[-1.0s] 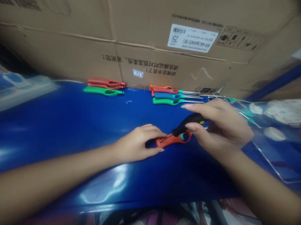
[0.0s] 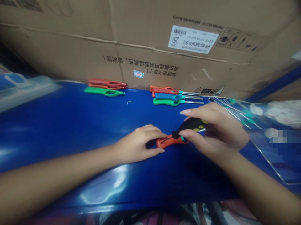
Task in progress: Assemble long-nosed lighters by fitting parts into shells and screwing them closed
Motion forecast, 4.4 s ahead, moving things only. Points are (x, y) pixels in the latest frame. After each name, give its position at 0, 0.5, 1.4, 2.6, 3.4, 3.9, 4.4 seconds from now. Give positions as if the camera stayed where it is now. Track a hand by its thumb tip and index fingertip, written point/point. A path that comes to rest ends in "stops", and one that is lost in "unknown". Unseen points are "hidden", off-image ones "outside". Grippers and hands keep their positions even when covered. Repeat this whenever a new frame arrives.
orange long-nosed lighter: (173, 141) (175, 139) (173, 140) (173, 142) (172, 143) (173, 137) (165, 115)
black and yellow screwdriver: (189, 127) (182, 120) (183, 125) (183, 129) (179, 132) (205, 106) (215, 116)
left hand: (164, 151)/(170, 139) (165, 151)/(169, 140) (165, 151)/(169, 140) (165, 152)/(169, 141) (165, 151)/(168, 142) (155, 145)/(163, 134) (153, 117)/(155, 113)
right hand: (182, 130)/(180, 112) (189, 122)/(177, 101) (185, 127)/(176, 111) (185, 133)/(174, 115) (183, 135)/(172, 124) (205, 103)/(209, 94) (212, 115)/(211, 112)

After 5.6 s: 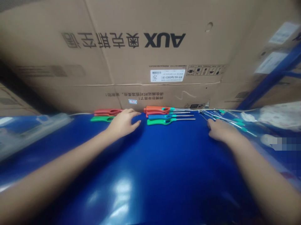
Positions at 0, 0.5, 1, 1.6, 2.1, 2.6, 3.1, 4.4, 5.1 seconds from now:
green lighter shell half: (102, 119) (110, 120) (118, 146) (156, 151) (164, 156) (161, 163) stops
green lighter shell half: (102, 121) (110, 121) (118, 148) (156, 154) (157, 148) (157, 149) (157, 148) (155, 139) (155, 139)
left hand: (139, 120)/(141, 116) (110, 124)/(109, 124) (114, 151)/(114, 152) (152, 160)/(154, 147) (150, 154)/(151, 140) (152, 156)/(154, 148) (151, 155)/(156, 148) (155, 123)/(158, 113) (155, 164)/(161, 156)
right hand: (211, 130)/(208, 126) (195, 130)/(192, 128) (176, 148)/(170, 145) (170, 158)/(174, 156) (174, 146)/(179, 150) (171, 156)/(171, 150) (171, 141)/(169, 138) (176, 126)/(174, 118) (222, 118)/(222, 116)

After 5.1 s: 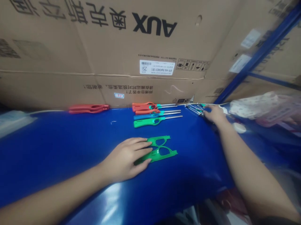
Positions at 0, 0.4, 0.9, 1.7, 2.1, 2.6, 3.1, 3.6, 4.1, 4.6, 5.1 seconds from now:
green lighter shell half: (156, 156) (156, 156) (156, 156) (156, 156) (156, 156) (150, 147) stops
metal nozzle tube with teal tip and wires: hidden (204, 110) (178, 118) (173, 139) (173, 146) (173, 145) (173, 146) (172, 147) (169, 150) stops
left hand: (149, 160)/(155, 151) (149, 161)/(159, 153) (144, 151)/(151, 143) (146, 139)/(151, 138) (148, 143)/(152, 140) (150, 145)/(153, 143) (149, 145)/(152, 142) (150, 145)/(152, 142) (149, 146)/(153, 143) (147, 150)/(153, 144) (146, 150)/(150, 146)
right hand: (204, 112)/(204, 109) (203, 111)/(204, 110) (175, 119)/(175, 117) (167, 141)/(169, 142) (170, 149)/(170, 151) (169, 148)/(165, 148) (168, 149)/(164, 149) (168, 149)/(165, 148) (163, 151)/(162, 152) stops

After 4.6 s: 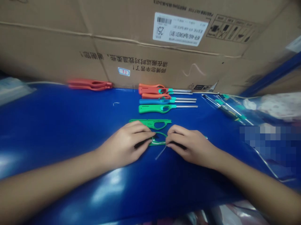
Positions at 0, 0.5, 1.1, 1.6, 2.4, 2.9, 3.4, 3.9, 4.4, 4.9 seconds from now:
metal nozzle tube with teal tip and wires: (178, 143) (178, 142) (178, 142) (183, 138) (183, 141) (181, 140) (182, 142) (182, 141) (182, 139) (182, 138)
left hand: (151, 140)/(158, 135) (149, 141)/(154, 137) (152, 139)/(152, 137) (153, 143)/(157, 135) (156, 144)/(162, 133) (158, 146)/(162, 137) (155, 143)/(164, 137) (154, 143)/(161, 142) (153, 144)/(162, 143) (153, 144)/(164, 144)
right hand: (169, 144)/(168, 145) (172, 143)/(170, 144) (173, 142)/(171, 143) (178, 138)/(176, 140) (176, 136)/(176, 134) (166, 138)/(167, 142) (173, 145)/(169, 142) (177, 144)/(176, 144) (174, 140)/(173, 140) (173, 139)/(172, 140)

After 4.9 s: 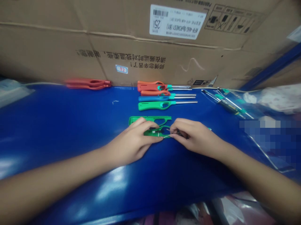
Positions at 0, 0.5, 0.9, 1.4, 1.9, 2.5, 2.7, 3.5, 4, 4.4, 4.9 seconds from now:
metal nozzle tube with teal tip and wires: (182, 134) (183, 134) (183, 134) (182, 135) (187, 132) (192, 133) stops
small teal plastic trigger piece: hidden hidden hidden hidden hidden hidden hidden hidden (217, 96) (197, 102) (193, 111)
right hand: (173, 135)/(173, 135) (174, 135)/(174, 136) (175, 134)/(173, 136) (174, 139)/(173, 140) (178, 133)/(174, 131) (209, 101)/(215, 96) (209, 101)/(213, 98) (210, 101)/(213, 99) (209, 95)/(213, 94) (198, 100)/(198, 97) (192, 107)/(191, 114)

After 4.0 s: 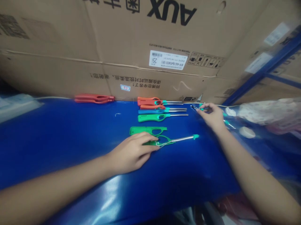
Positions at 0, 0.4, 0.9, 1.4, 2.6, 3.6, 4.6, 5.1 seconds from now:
green lighter shell half: (155, 142) (155, 142) (155, 142) (155, 142) (153, 143) (149, 145) (149, 146) (153, 142)
small teal plastic trigger piece: (203, 110) (187, 115) (184, 123) (183, 122) (179, 125) (161, 142) stops
left hand: (150, 150)/(161, 149) (150, 150)/(161, 148) (151, 149)/(161, 148) (151, 149)/(161, 148) (153, 148)/(159, 138) (154, 149)/(158, 142) (154, 148)/(160, 139) (154, 150)/(163, 144)
right hand: (196, 109)/(200, 109) (187, 114)/(188, 111) (183, 119)/(183, 125) (180, 123)/(186, 128) (180, 128)/(184, 129) (166, 144)/(166, 147) stops

